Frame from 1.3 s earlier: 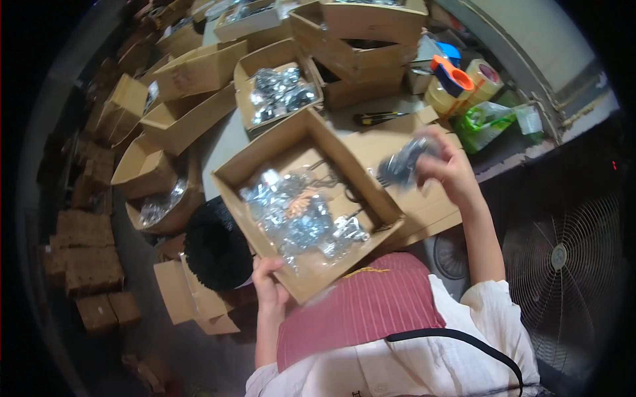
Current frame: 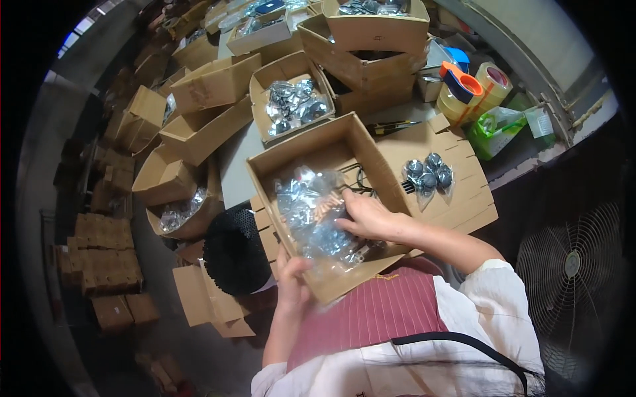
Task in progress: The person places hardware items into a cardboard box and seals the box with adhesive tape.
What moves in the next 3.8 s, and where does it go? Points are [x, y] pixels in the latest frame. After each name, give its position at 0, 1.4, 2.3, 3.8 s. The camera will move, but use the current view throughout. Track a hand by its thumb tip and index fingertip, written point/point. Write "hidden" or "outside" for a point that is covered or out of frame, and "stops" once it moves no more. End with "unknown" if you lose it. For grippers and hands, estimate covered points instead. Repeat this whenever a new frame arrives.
shallow open cardboard box: [333, 206] [300, 229] [303, 225] [293, 231]
bag of white brackets: [353, 244] [353, 244] [349, 243] [418, 179]
bag of bluish screws: [328, 240] [328, 240] [328, 240] [320, 262]
left hand: [306, 262]/[305, 234] [274, 287]/[274, 261] [280, 283]/[276, 254] [278, 293]/[274, 265]
right hand: [338, 223]/[346, 199] [391, 196]/[383, 184] [357, 260]/[354, 248] [331, 259]/[330, 247]

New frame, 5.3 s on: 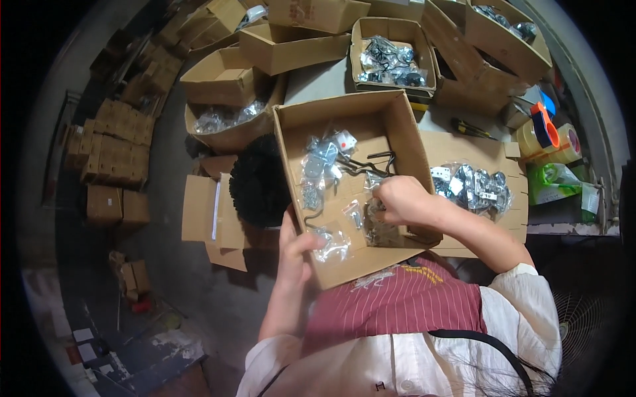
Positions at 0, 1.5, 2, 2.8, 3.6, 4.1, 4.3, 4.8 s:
shallow open cardboard box: [353, 187] [340, 192] [343, 191] [311, 199] [288, 208] [328, 197] [330, 194] [335, 192]
zip bag of metal plates: [320, 161] [320, 161] [373, 184] [405, 161] [429, 177] hidden hidden hidden
small packet with red-dot label: [344, 141] [344, 141] [344, 141] [344, 141] [344, 141] [337, 153] [350, 140] [347, 156]
left hand: [316, 242]/[310, 200] [303, 250]/[294, 205] [308, 245]/[302, 206] [274, 267]/[270, 228] [253, 271]/[249, 237] [287, 254]/[280, 210] [290, 252]/[281, 208] [297, 249]/[286, 205]
right hand: [387, 215]/[386, 203] [371, 209]/[362, 193] [392, 229]/[384, 220] [413, 169]/[398, 150] [386, 198]/[379, 179] [357, 157]/[335, 143] [353, 142]/[342, 132] [360, 161]/[353, 149]

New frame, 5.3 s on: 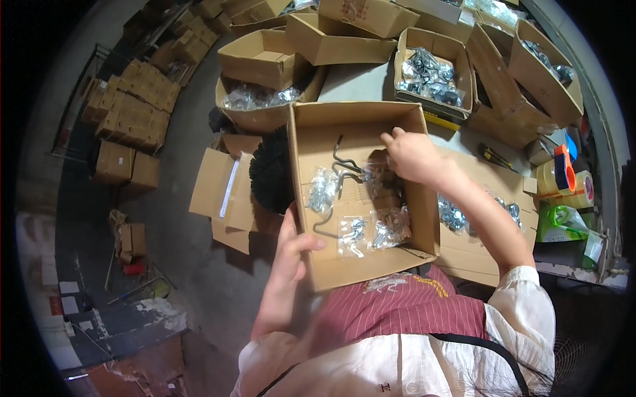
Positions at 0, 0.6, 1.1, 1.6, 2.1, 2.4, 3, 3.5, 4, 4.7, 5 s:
shallow open cardboard box: [364, 195] [366, 195] [370, 193] [269, 192] [295, 192] [325, 193] [344, 196] [346, 197] [349, 196] [295, 190] [350, 196]
small packet with red-dot label: [383, 167] [377, 173] [394, 196] [408, 218] [408, 215] hidden hidden hidden hidden hidden hidden
small bag of silver screws: [322, 190] [322, 190] [333, 185] [368, 187] [390, 189] hidden hidden hidden hidden hidden hidden
bag of wooden dowels: [392, 226] [392, 226] [392, 226] [392, 226] [392, 226] [358, 223] [364, 231] [364, 229] [374, 233] [407, 199] hidden
small clear bag of bolts: [353, 235] [353, 235] [353, 235] [353, 235] [353, 235] [353, 235] [351, 238] [353, 233] [368, 236] [400, 202] hidden
bunch of black wavy wire hooks: [348, 170] [348, 170] [348, 170] [348, 170] [348, 170] [348, 170] [348, 170] [348, 170] [348, 170] [348, 170] [356, 183]
left hand: [318, 244]/[311, 198] [321, 244]/[313, 196] [323, 245]/[316, 196] [239, 249]/[238, 222] [258, 247]/[255, 215] [285, 247]/[281, 203] [304, 249]/[296, 202] [309, 247]/[301, 203] [311, 246]/[303, 201] [254, 252]/[257, 222] [303, 254]/[298, 205]
right hand: [390, 160]/[388, 150] [377, 175]/[375, 163] [355, 193]/[350, 184] [409, 198]/[406, 194] [396, 191]/[395, 179] [374, 218]/[372, 212] [380, 242]/[378, 226] [380, 228]/[377, 218] [386, 230]/[382, 229] [429, 194]/[429, 180] [377, 196]/[371, 184]

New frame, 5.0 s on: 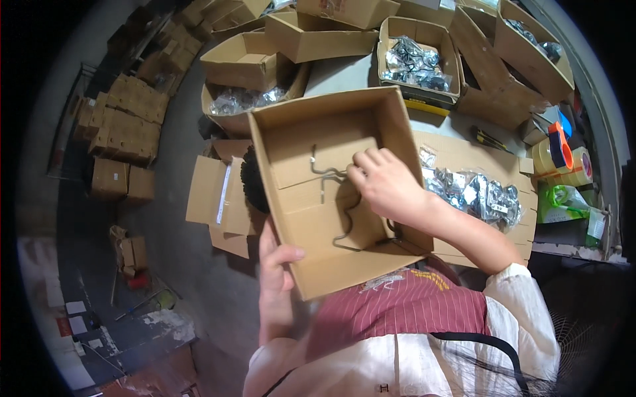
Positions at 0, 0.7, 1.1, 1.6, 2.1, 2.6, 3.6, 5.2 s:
shallow open cardboard box: [341, 191] [357, 188] [361, 186] [364, 186] [364, 182] [367, 172] [199, 21] [239, 34]
bag of black caster wheels: [500, 201] [500, 201] [500, 201] [500, 201] [500, 201] [500, 201] [500, 201] [526, 213]
bunch of black wavy wire hooks: [343, 177] [358, 169] [360, 166] [364, 177] [373, 157] [410, 199] [482, 146] [534, 223]
left hand: [297, 253]/[290, 204] [321, 243]/[309, 196] [319, 240]/[309, 191] [324, 242]/[310, 190] [327, 239]/[311, 183] [322, 244]/[304, 186] [179, 55]/[158, 51] [487, 212]/[500, 190]
right hand: [369, 188]/[362, 176] [371, 176]/[371, 172] [375, 169]/[372, 164] [382, 194]/[384, 183] [369, 165]/[374, 167] [416, 201]/[419, 197] [481, 165]/[481, 155] [520, 233]/[520, 229]

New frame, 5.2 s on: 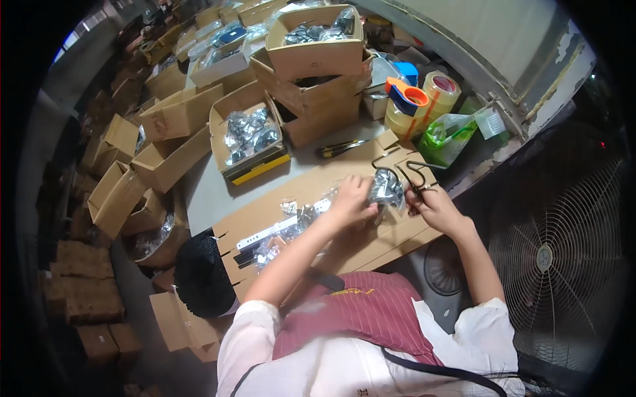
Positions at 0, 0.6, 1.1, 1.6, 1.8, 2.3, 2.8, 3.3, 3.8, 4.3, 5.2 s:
bag of black caster wheels: [386, 189] [367, 195] stops
zip bag of metal plates: hidden [301, 221] [276, 239] [276, 239] [276, 239] [276, 239] [276, 239] [276, 239] hidden hidden hidden
bunch of black wavy wire hooks: [410, 185] [367, 211] [372, 199] [360, 174] [363, 175] [359, 185] [362, 179] [361, 183] [363, 186] [344, 191] [371, 196]
left hand: [370, 208]/[369, 182] [297, 236]/[285, 214] [356, 219]/[353, 201] [340, 195]/[341, 190] [315, 191]/[315, 184] [329, 195]/[326, 189] [339, 195]/[343, 194] [334, 190]/[340, 189] [326, 182]/[332, 187] [318, 185]/[323, 186] [348, 198]/[344, 195]
right hand: [406, 203]/[403, 199] [375, 204]/[360, 191] [379, 205]/[368, 191] [375, 168]/[367, 165] [387, 163]/[381, 157] [376, 186]/[372, 183] [379, 173]/[375, 162] [385, 171]/[379, 175] [406, 172]/[399, 174] [367, 195]/[363, 188] [397, 183]/[390, 173]

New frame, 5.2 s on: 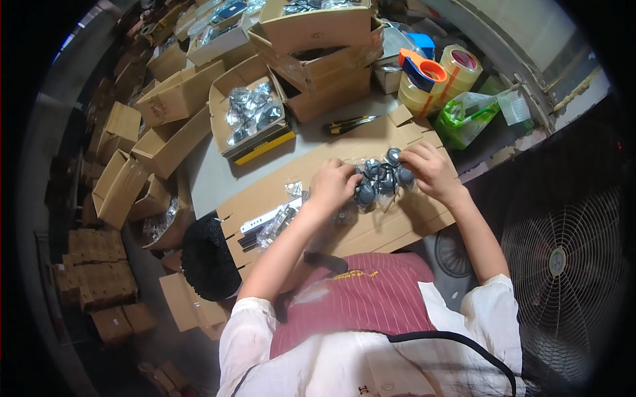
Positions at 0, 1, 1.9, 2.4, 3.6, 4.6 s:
zip bag of metal plates: hidden hidden [287, 229] [284, 231] [267, 241] [271, 239]
bag of wooden dowels: hidden hidden hidden [298, 238] [301, 243] [320, 242]
bunch of black wavy wire hooks: [383, 177] [364, 182] [402, 171] stops
left hand: [357, 179]/[353, 176] [336, 186]/[336, 181] [260, 221]/[258, 209] [280, 244]/[260, 231] [268, 249]/[257, 236] [280, 243]/[268, 234]
right hand: [411, 167]/[403, 156] [382, 191]/[376, 181] [357, 177]/[344, 165] [298, 177]/[304, 175] [314, 241]/[291, 231] [330, 247]/[330, 236]

